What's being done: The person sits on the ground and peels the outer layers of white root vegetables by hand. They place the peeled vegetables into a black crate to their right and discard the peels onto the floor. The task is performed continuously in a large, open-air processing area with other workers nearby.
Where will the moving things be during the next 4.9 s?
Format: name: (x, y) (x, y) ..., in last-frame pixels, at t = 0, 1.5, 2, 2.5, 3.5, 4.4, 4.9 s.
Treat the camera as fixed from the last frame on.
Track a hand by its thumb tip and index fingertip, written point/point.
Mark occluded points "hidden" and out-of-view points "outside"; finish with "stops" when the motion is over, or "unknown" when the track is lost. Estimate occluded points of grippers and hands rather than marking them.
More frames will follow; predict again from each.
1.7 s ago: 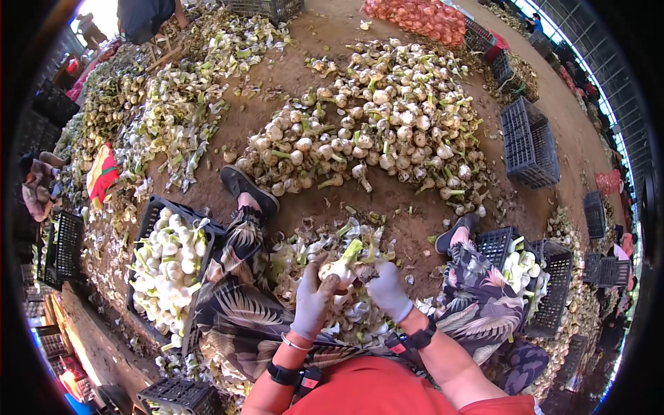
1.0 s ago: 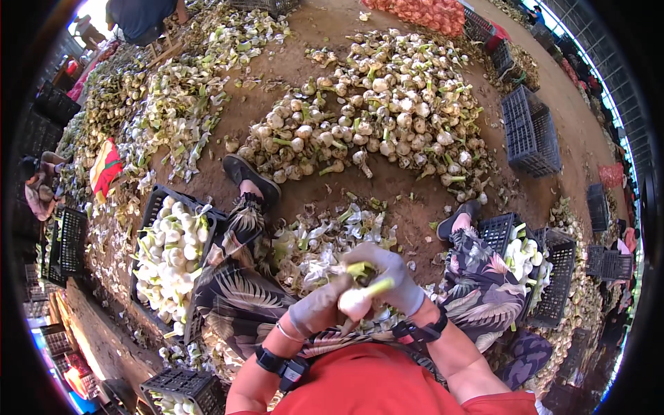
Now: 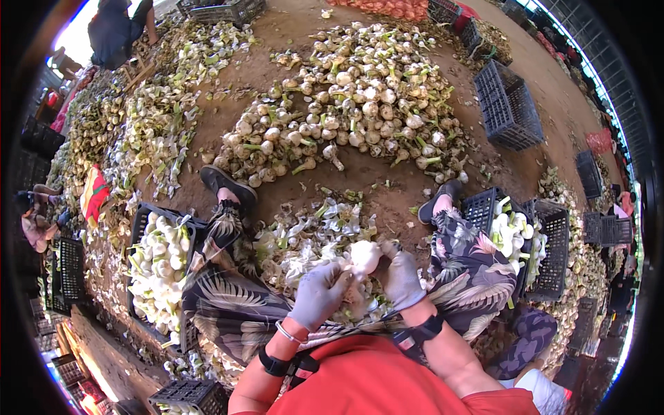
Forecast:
garlic bulb with pale stem: (330, 153) (331, 157) (300, 232) (305, 247) (324, 298) (350, 253) (350, 259)
left hand: (345, 275)/(339, 276) (318, 257)/(315, 247) (314, 252)/(293, 224) (312, 254)/(302, 234) (325, 282)/(341, 285) (342, 273)/(330, 253) (343, 271)/(335, 274)
right hand: (383, 242)/(371, 240) (339, 172)/(337, 168) (335, 221)/(331, 212) (343, 253)/(333, 243) (333, 266)/(322, 241) (379, 233)/(366, 241) (370, 242)/(367, 247)

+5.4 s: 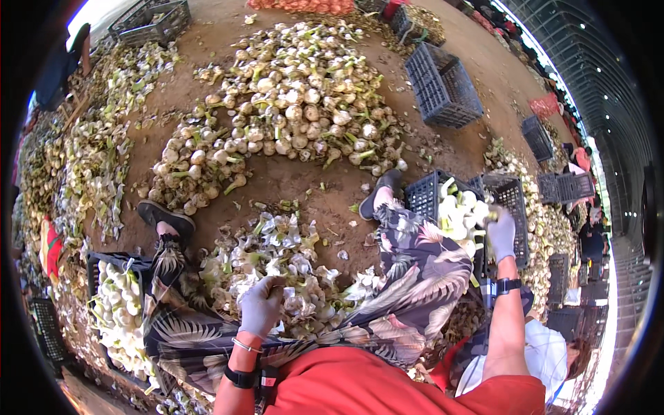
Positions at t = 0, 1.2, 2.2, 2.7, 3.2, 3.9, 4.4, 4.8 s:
garlic bulb with green stem: hidden (245, 245) (246, 297) (263, 303) (299, 266) (478, 253) hidden hidden
left hand: (278, 288)/(281, 281) (242, 259)/(244, 255) (226, 280)/(257, 286) (246, 289)/(256, 282) (281, 322)/(270, 311) (286, 302)/(281, 293) (264, 285)/(261, 276) (262, 284)/(257, 276)
right hand: (489, 220)/(492, 210) (258, 251)/(241, 238) (263, 288)/(252, 277) (279, 299)/(264, 279) (313, 246)/(311, 251) (478, 257)/(477, 251) (413, 152)/(407, 148) (308, 143)/(313, 127)

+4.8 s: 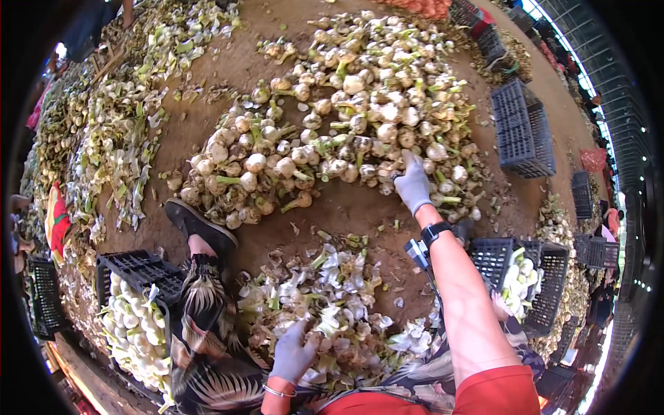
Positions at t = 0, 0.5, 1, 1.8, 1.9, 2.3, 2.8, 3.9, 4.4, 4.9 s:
large garlic bulb with green stem: (407, 163) (329, 310) (318, 344) (344, 357) (342, 360) (366, 391) (378, 383) (378, 379) (388, 379) (484, 361)
left hand: (319, 335)/(312, 322) (324, 324)/(305, 295) (333, 367)/(300, 338) (335, 363)/(334, 342) (320, 358)/(340, 345) (356, 375)/(370, 365) (361, 382)/(361, 361) (356, 410)/(367, 396) (358, 396)/(370, 382) (367, 379)/(363, 380)
right hand: (395, 172)/(404, 152) (354, 291)/(344, 282) (349, 335)/(339, 322) (361, 354)/(354, 341) (361, 362)/(355, 342) (406, 376)/(407, 365) (408, 379)/(405, 362) (395, 361)/(391, 352) (419, 371)/(416, 365) (509, 355)/(505, 345)

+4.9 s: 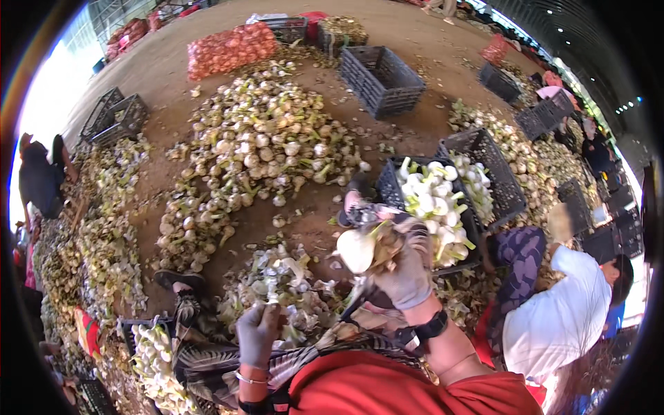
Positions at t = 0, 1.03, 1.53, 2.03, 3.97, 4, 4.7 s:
left hand: (274, 308)/(279, 314) (267, 309)/(258, 291) (314, 311)/(309, 297) (295, 307)/(287, 286) (286, 293)/(284, 286) (290, 294)/(288, 285) (256, 283)/(249, 279)
right hand: (385, 232)/(368, 226) (362, 267)/(352, 254) (317, 333)/(298, 313) (334, 279)/(323, 253) (306, 277)/(297, 267) (302, 280)/(295, 274) (319, 250)/(310, 248)

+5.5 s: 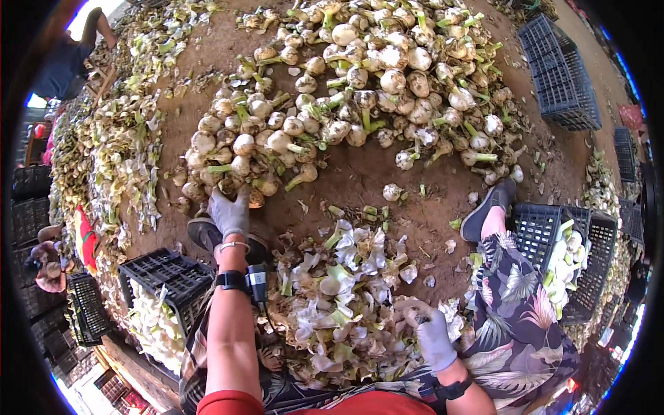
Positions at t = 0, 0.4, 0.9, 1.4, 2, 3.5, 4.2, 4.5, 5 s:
garlic bulb with short stem: (254, 197) (259, 201) (379, 293) (419, 368) outside (421, 357) (421, 405) (565, 350) hidden
left hand: (246, 189)/(217, 189) (275, 204)/(250, 199) (376, 310)/(374, 273) (420, 385)/(427, 346) outside (380, 406)/(378, 397) outside/(403, 414) (372, 394)/(375, 387) (372, 337)/(371, 330)
right hand: (407, 309)/(398, 308) (396, 318)/(388, 313) (417, 301)/(408, 292) (445, 369)/(438, 351) outside (446, 346)/(438, 339) (462, 394)/(454, 390) (573, 357)/(572, 352) (592, 354)/(578, 355)

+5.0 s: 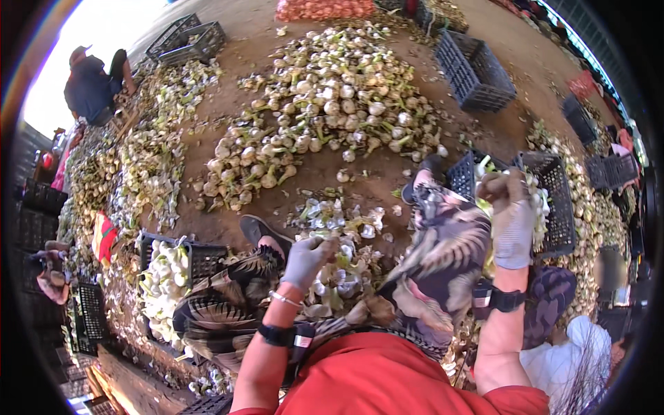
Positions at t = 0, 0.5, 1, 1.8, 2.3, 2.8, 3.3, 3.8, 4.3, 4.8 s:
slim garlic bulb with long stem: (289, 171) (289, 171) (321, 180) (350, 218) (354, 233) (351, 265) (357, 225) (277, 250) hidden hidden
small garlic bulb: (343, 175) (343, 175) (343, 175) (343, 175) (343, 175) (343, 175) (343, 175) (343, 175) (347, 178) (303, 223)
left hand: (332, 242)/(333, 246) (301, 184)/(285, 182) (321, 179)/(326, 179) (358, 229)/(345, 210) (346, 234)/(350, 220) (340, 236)/(361, 259) (334, 249)/(335, 238) (275, 268)/(261, 248) (205, 255)/(197, 248) (313, 233)/(300, 217)
right hand: (505, 175)/(489, 182) (354, 239)/(349, 239) (367, 211)/(366, 201) (385, 195)/(372, 196) (373, 232)/(366, 226) (358, 240)/(345, 224) (382, 212)/(373, 216) (296, 245)/(289, 245) (348, 184)/(346, 174) (319, 214)/(313, 208)

